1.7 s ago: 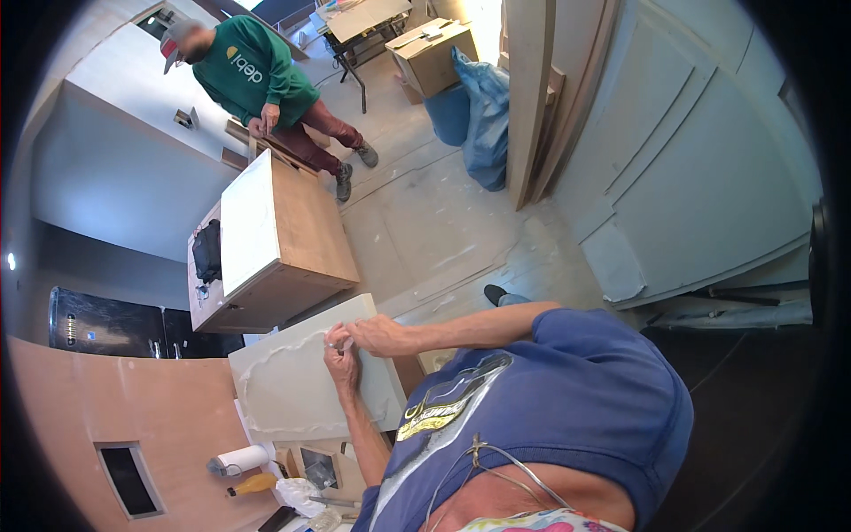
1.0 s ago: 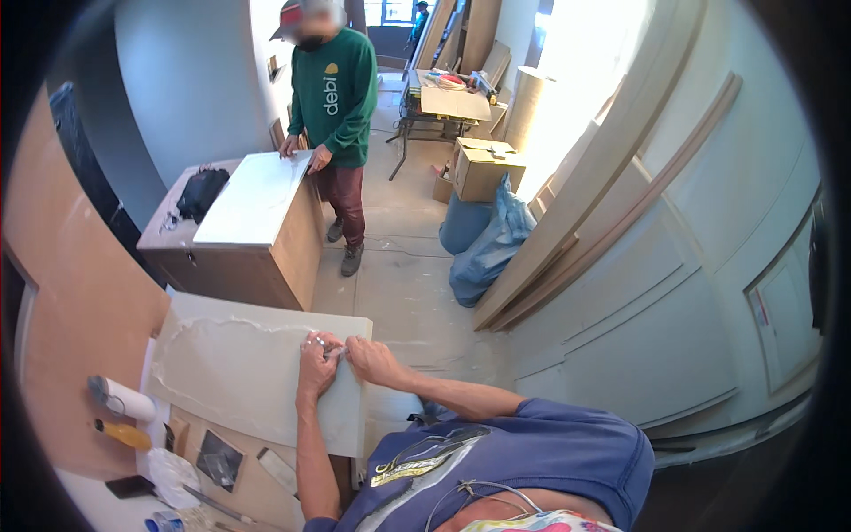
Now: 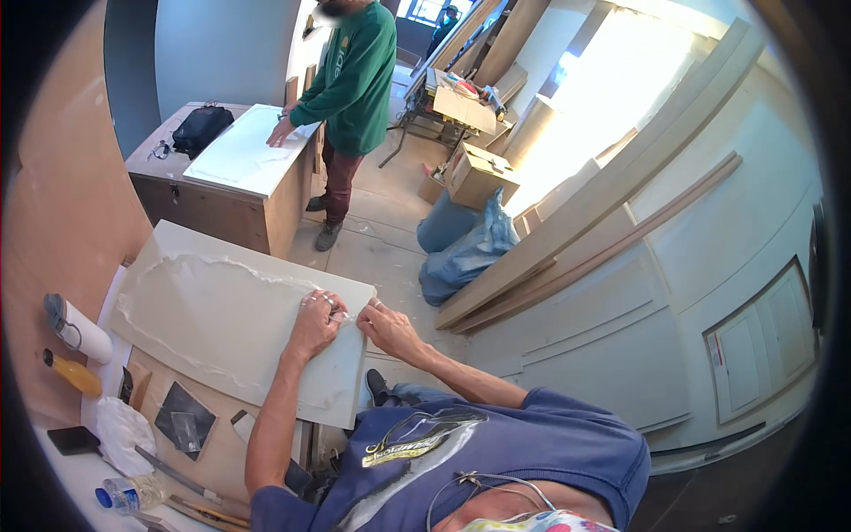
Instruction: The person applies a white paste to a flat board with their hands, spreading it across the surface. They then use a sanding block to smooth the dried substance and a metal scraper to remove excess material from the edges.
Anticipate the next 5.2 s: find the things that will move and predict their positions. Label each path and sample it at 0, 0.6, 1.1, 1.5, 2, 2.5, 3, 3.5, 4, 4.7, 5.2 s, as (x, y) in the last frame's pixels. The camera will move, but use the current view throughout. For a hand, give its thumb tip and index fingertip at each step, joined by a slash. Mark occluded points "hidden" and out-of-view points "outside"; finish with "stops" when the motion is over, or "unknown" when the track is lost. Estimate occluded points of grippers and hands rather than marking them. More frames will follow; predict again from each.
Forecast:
right hand: (363, 325)/(364, 319) (361, 326)/(361, 319) (366, 330)/(370, 326) (365, 329)/(367, 324) (365, 331)/(367, 324) (362, 333)/(363, 328) (367, 335)/(364, 325) (363, 340)/(360, 328) (354, 336)/(360, 325) (348, 327)/(354, 327) (343, 331)/(344, 326)

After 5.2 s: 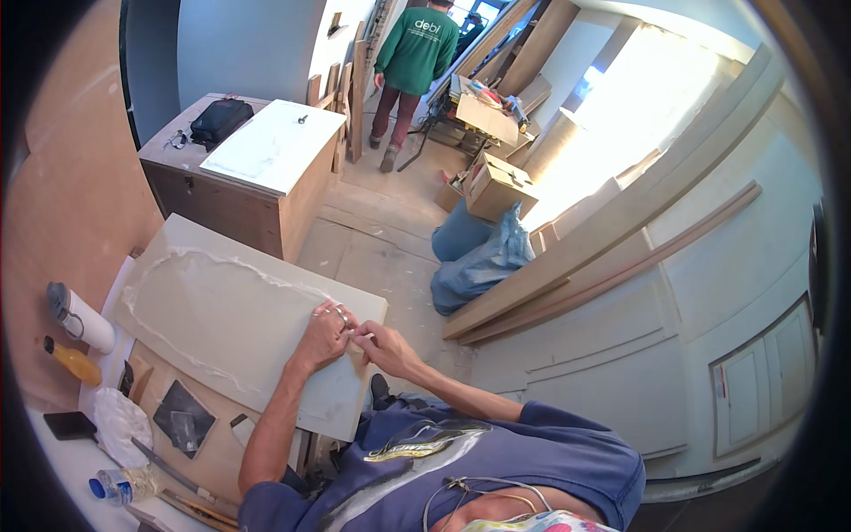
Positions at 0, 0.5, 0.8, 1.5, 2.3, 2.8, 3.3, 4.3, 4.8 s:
right hand: (355, 340)/(357, 335) (364, 354)/(370, 346) (361, 352)/(369, 345) (363, 343)/(367, 337) (371, 348)/(376, 333) (369, 355)/(373, 351) stops

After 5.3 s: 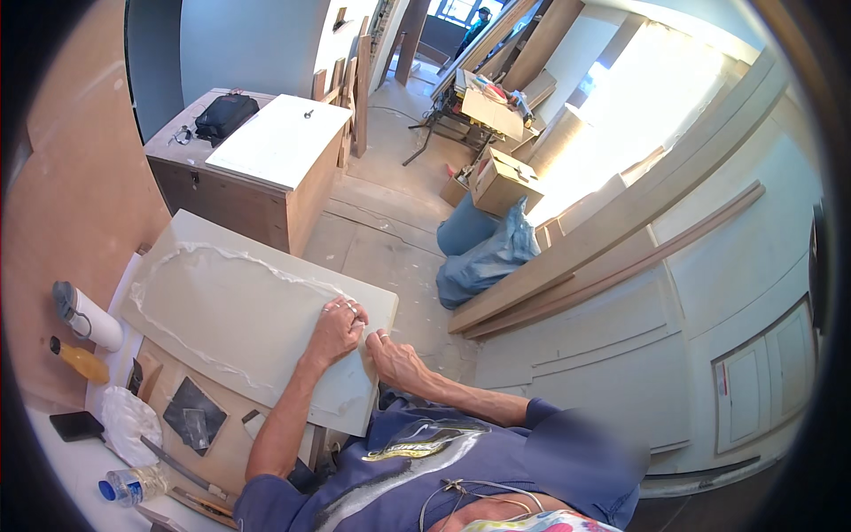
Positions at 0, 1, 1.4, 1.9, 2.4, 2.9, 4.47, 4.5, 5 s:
left hand: (359, 322)/(361, 322) (356, 322)/(358, 321) (343, 323)/(350, 321) (339, 326)/(344, 317) (333, 358)/(326, 344) (349, 362)/(336, 359) (361, 351)/(367, 348) (361, 351)/(367, 348) (369, 351)/(381, 337)
right hand: (375, 354)/(377, 346) (372, 355)/(377, 348) (369, 359)/(367, 344) (337, 350)/(336, 341) (328, 354)/(328, 342) (352, 347)/(348, 341) (375, 361)/(377, 356) (375, 360)/(377, 356) (386, 358)/(386, 356)

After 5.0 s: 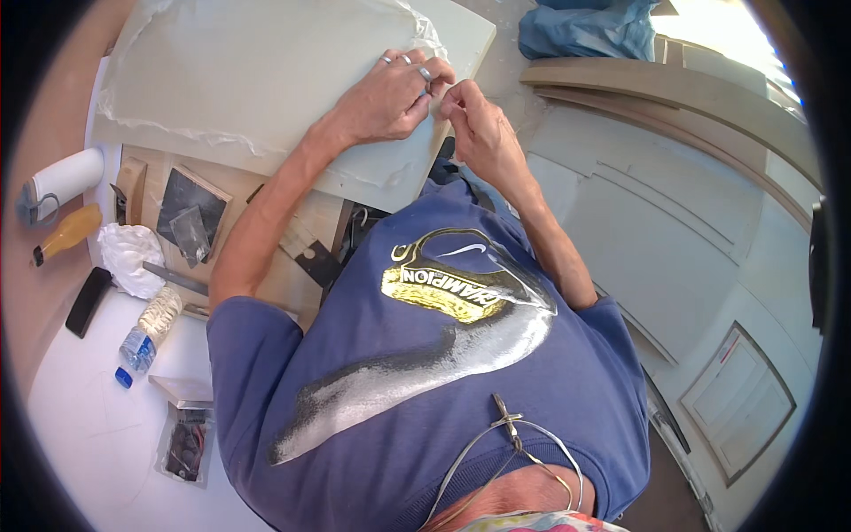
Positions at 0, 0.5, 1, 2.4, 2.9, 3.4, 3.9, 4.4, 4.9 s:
left hand: (426, 97)/(448, 80) (432, 106)/(434, 103) (434, 105)/(441, 101) (429, 117)/(436, 115) (432, 115)/(432, 115) (431, 116)/(436, 114) (426, 122)/(425, 122) stops
right hand: (449, 111)/(450, 108) (458, 130)/(468, 115) (451, 126)/(455, 126) (461, 134)/(466, 123) (447, 143)/(452, 135) (441, 143)/(446, 141) (441, 146)/(448, 133) (436, 146)/(442, 140) (443, 147)/(454, 128)

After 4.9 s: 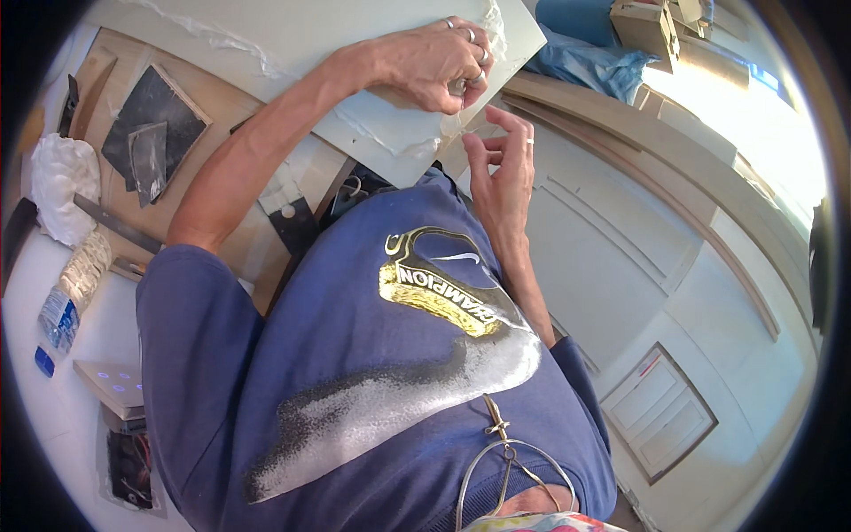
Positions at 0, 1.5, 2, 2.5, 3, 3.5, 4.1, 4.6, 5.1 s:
left hand: (451, 101)/(453, 98) (463, 90)/(474, 87) (472, 40)/(485, 36) (476, 33)/(484, 30) (439, 19)/(460, 14) (337, 1)/outside (320, 90)/(314, 65) (292, 80)/(290, 68) (331, 66)/(327, 52)
right hand: (464, 135)/(481, 120) (438, 152)/(451, 125) (425, 152)/(432, 137) (401, 118)/(410, 110) (442, 96)/(439, 89) (416, 78)/(405, 60) (362, 59)/(348, 48) (353, 55)/(346, 46) (402, 45)/(400, 40)

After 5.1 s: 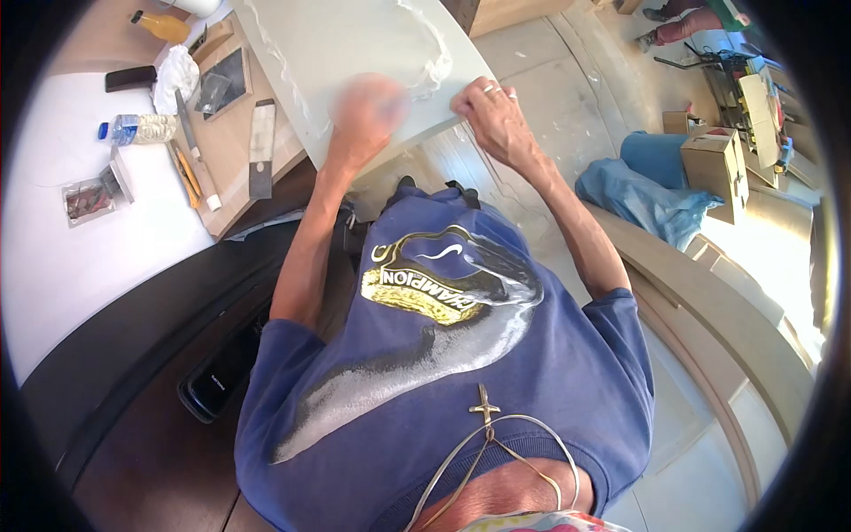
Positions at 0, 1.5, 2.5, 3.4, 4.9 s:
left hand: (403, 106)/(403, 92) (467, 126)/(463, 115) (447, 130)/(450, 121) (394, 156)/(394, 145) (402, 172)/(399, 159)
right hand: (462, 107)/(462, 102) (490, 124)/(484, 113) (471, 126)/(467, 118) (492, 126)/(503, 132) (465, 160)/(463, 153)

